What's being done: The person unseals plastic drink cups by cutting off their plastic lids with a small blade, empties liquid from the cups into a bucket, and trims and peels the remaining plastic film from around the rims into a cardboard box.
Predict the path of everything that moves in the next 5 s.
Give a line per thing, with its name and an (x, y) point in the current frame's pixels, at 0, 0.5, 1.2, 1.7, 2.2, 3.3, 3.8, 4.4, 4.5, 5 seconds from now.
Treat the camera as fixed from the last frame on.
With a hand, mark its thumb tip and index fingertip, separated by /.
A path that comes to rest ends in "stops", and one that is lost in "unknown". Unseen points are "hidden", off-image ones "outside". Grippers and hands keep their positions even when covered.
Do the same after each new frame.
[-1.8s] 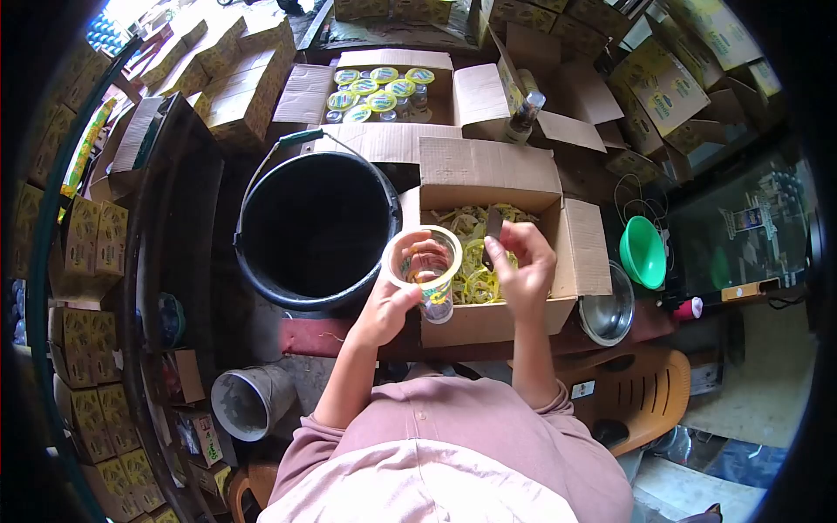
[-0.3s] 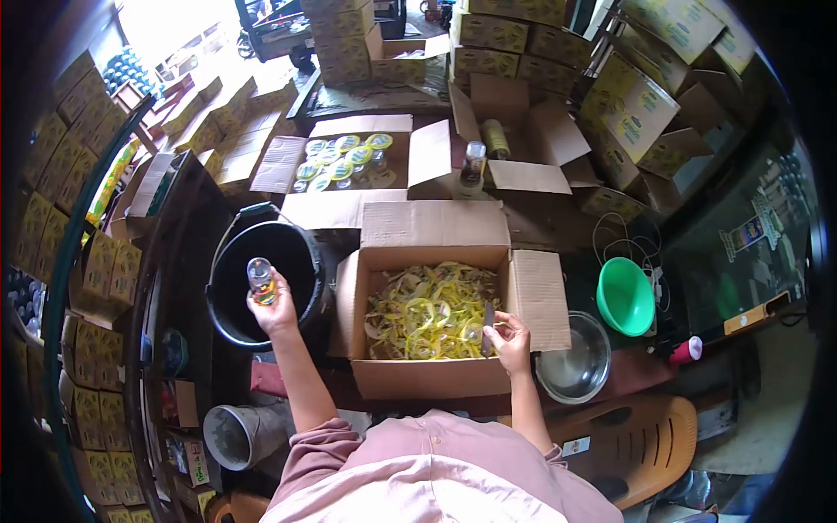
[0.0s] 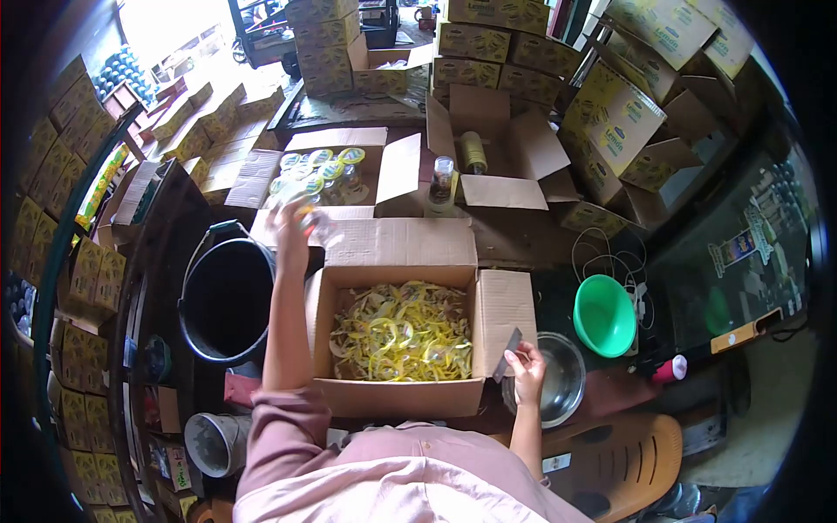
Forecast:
empty clear plastic cup: (315, 224) (423, 144) (430, 175) hidden hidden hidden hidden hidden hidden hidden
stack of nested yellow-rimmed cups: (442, 187) (442, 187) (442, 207) (457, 188) (425, 208) (307, 317) (270, 315) (282, 292) (292, 293) (286, 298)
small metal blade: (507, 354) (544, 344) (549, 330) (540, 377) (546, 367) (512, 383) hidden hidden hidden hidden
left hand: (303, 207)/(300, 197) (435, 168)/(439, 157) (440, 198)/(441, 193) (429, 195)/(437, 167) (409, 237)/(395, 218) (297, 344)/(329, 330) (261, 349)/(302, 326) (267, 333)/(320, 307) (280, 332)/(326, 309) (285, 330)/(324, 312)
right hand: (507, 354)/(514, 343) (544, 340)/(551, 333) (549, 333)/(555, 327) (545, 376)/(546, 369) (550, 381)/(555, 362) (521, 370)/(526, 359) (525, 358)/(532, 351) (498, 335)/(498, 323) (384, 328)/(377, 318) (321, 334)/(308, 321)

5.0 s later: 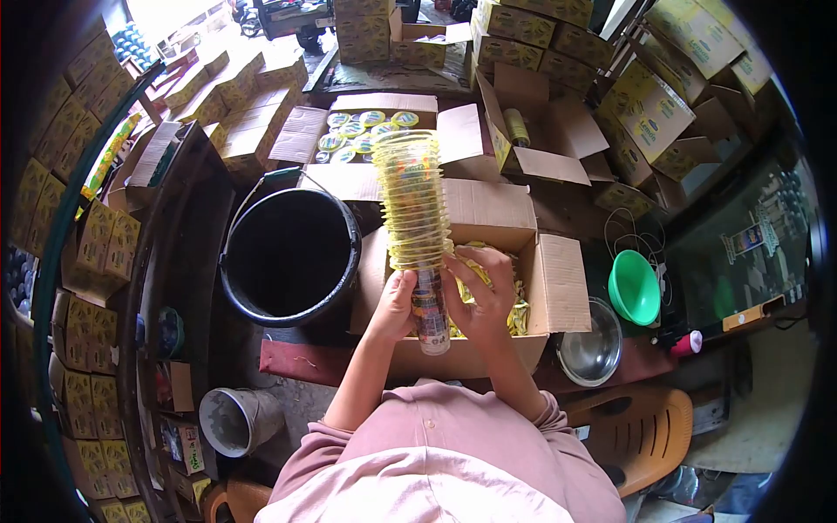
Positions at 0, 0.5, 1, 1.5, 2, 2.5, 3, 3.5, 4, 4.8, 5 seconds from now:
stack of nested yellow-rimmed cups: (417, 233) (417, 238) (426, 241) (424, 243) (429, 246) (430, 246) (437, 249) (439, 252) stops
left hand: (403, 271)/(431, 256) (403, 279)/(431, 263) (412, 285)/(438, 266) (410, 291)/(438, 268) (416, 291)/(439, 265) (419, 297)/(443, 273) (422, 304)/(444, 276) (428, 307)/(449, 285) (429, 306)/(447, 285) (437, 309)/(441, 282) (439, 311)/(443, 282)
right hand: (451, 272)/(449, 255) (450, 278)/(451, 258) (458, 276)/(459, 246) (456, 274)/(458, 251) (466, 267)/(471, 232) (470, 263)/(473, 232) (482, 263)/(485, 224) (488, 258)/(491, 222) (493, 246)/(497, 210) (499, 239)/(496, 204) (501, 236)/(502, 204)

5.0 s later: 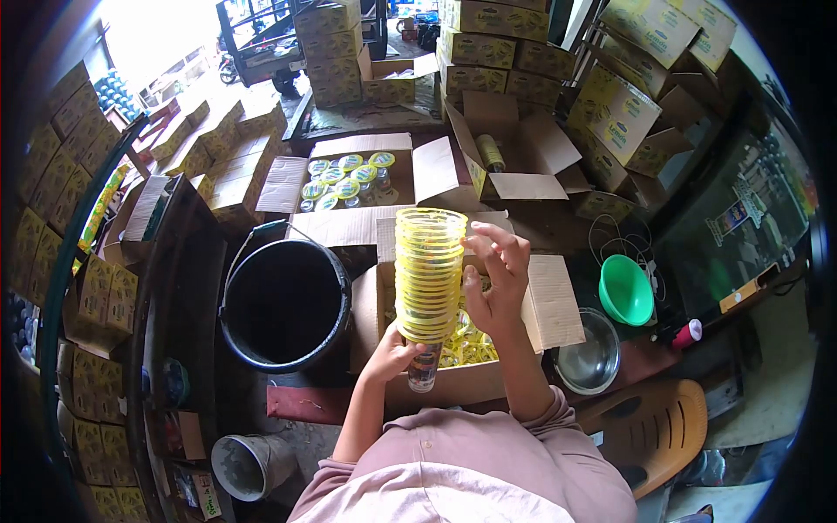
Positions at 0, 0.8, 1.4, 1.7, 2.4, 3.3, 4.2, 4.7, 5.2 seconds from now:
stack of nested yellow-rimmed cups: (428, 289) (416, 280) (505, 211) (478, 204) (468, 192) (474, 182) stops
small metal blade: hidden hidden hidden hidden hidden hidden hidden (565, 353) (603, 357)
drink cup with yellow lemon lid: (385, 184) (385, 184) (385, 184) (385, 184) (385, 184) (391, 185) (410, 342) (278, 319) (281, 312)
left hand: (428, 344)/(430, 316) (429, 320)/(434, 303) (396, 283)/(382, 247) (259, 295)/(259, 287) (287, 285)/(279, 281) (301, 286)/(288, 282) (394, 322)/(422, 315) (275, 312)/(265, 295) (294, 310)/(277, 294)
right hand: (473, 270)/(469, 241) (443, 321)/(455, 277) (525, 241)/(538, 231) (495, 197)/(500, 181) (462, 156)/(472, 134) (382, 180)/(394, 170) (447, 372)/(443, 361) (565, 352)/(571, 352) (603, 358)/(612, 358)

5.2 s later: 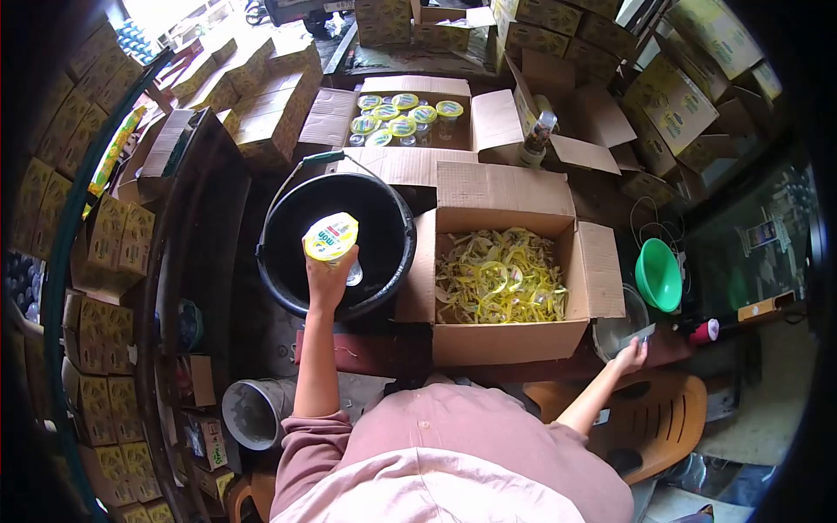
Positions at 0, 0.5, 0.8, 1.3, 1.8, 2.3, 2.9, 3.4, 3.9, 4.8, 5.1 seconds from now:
small metal blade: (637, 336) (469, 248) (423, 247) (425, 242) (366, 245) (342, 248) (351, 257) (355, 239) (349, 245) (389, 212) (431, 239)
drink cup with yellow lemon lid: (336, 251) (336, 273) (329, 291) (340, 272) (338, 250) (344, 253) (342, 249) (346, 253) (347, 253) (341, 244) (322, 263)
left hand: (354, 249)/(334, 230) (363, 290)/(346, 247) (356, 311)/(342, 264) (356, 290)/(346, 255) (367, 254)/(336, 226) (367, 255)/(334, 230) (365, 257)/(331, 228) (368, 263)/(347, 234) (368, 264)/(349, 234) (356, 259)/(342, 231) (344, 270)/(335, 243)
right hand: (637, 337)/(644, 338) (483, 252)/(470, 209) (436, 248)/(416, 203) (430, 248)/(421, 212) (388, 256)/(376, 235) (361, 268)/(344, 247) (374, 277)/(357, 257) (384, 242)/(354, 237) (370, 250)/(341, 248) (420, 213)/(397, 208) (444, 245)/(434, 232)

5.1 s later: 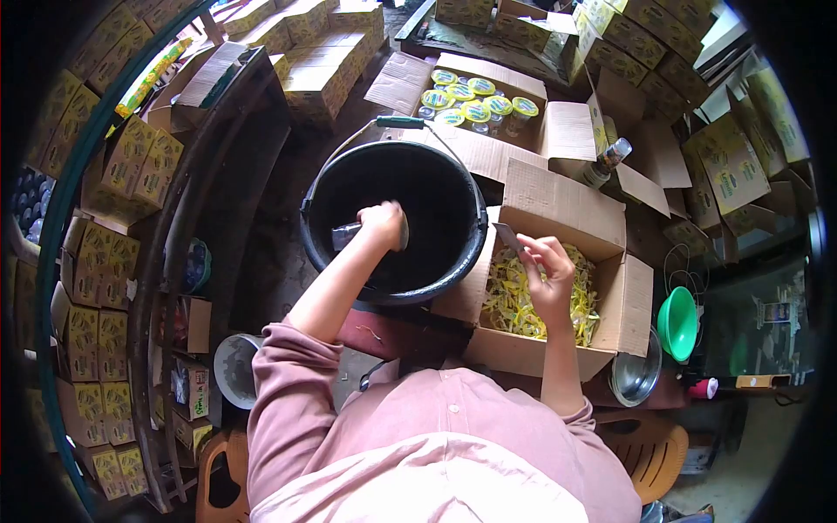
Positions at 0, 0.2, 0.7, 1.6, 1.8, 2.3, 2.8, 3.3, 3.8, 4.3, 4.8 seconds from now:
small metal blade: (514, 243) (541, 262) (576, 276) (585, 288) (590, 299) (592, 306) (596, 317) (576, 296) (500, 221) (455, 227) (448, 219)
drink cup with yellow lemon lid: (370, 235) (374, 233) (365, 238) (378, 236) (376, 231) (372, 254) (377, 247) (389, 241) (429, 218) (423, 220) (416, 217)
left hand: (393, 248)/(389, 217) (386, 248)/(384, 231) (378, 252)/(374, 237) (396, 257)/(385, 227) (398, 257)/(385, 229) (388, 284)/(378, 256) (395, 270)/(380, 244) (403, 266)/(388, 240) (436, 239)/(422, 197) (434, 236)/(411, 196) (432, 231)/(405, 197)
right hand: (525, 253)/(520, 237) (544, 268)/(547, 253) (580, 286)/(577, 271) (583, 304)/(584, 286) (594, 313)/(586, 296) (599, 322)/(588, 305) (609, 329)/(592, 316) (580, 301)/(569, 297) (501, 239)/(505, 223) (480, 244)/(468, 230) (474, 237)/(462, 221)

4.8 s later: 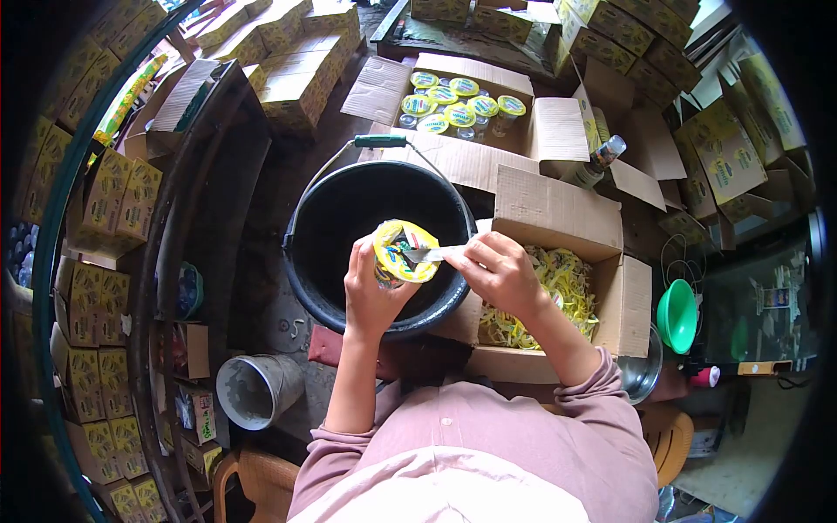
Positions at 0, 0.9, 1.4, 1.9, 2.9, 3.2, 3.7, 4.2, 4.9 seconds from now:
small metal blade: (438, 254) (430, 249) (438, 244) (447, 238) (454, 239) (457, 235) (453, 240) (443, 242) (461, 238)
drink cup with yellow lemon lid: (403, 255) (416, 261) (421, 257) (419, 274) (426, 270) (431, 284) (423, 286) (432, 248) (451, 276)
left hand: (421, 266)/(389, 235) (424, 281)/(405, 246) (435, 282)/(424, 241) (419, 300)/(435, 253) (438, 301)/(445, 249) (433, 323)/(453, 290) (419, 324)/(456, 288) (449, 268)/(439, 229) (463, 314)/(473, 276)
right hand: (466, 270)/(453, 255) (453, 255)/(431, 221) (456, 248)/(439, 216) (454, 243)/(436, 211) (463, 249)/(444, 219) (461, 252)/(448, 222) (455, 253)/(442, 222) (470, 234)/(453, 196) (471, 248)/(458, 204)

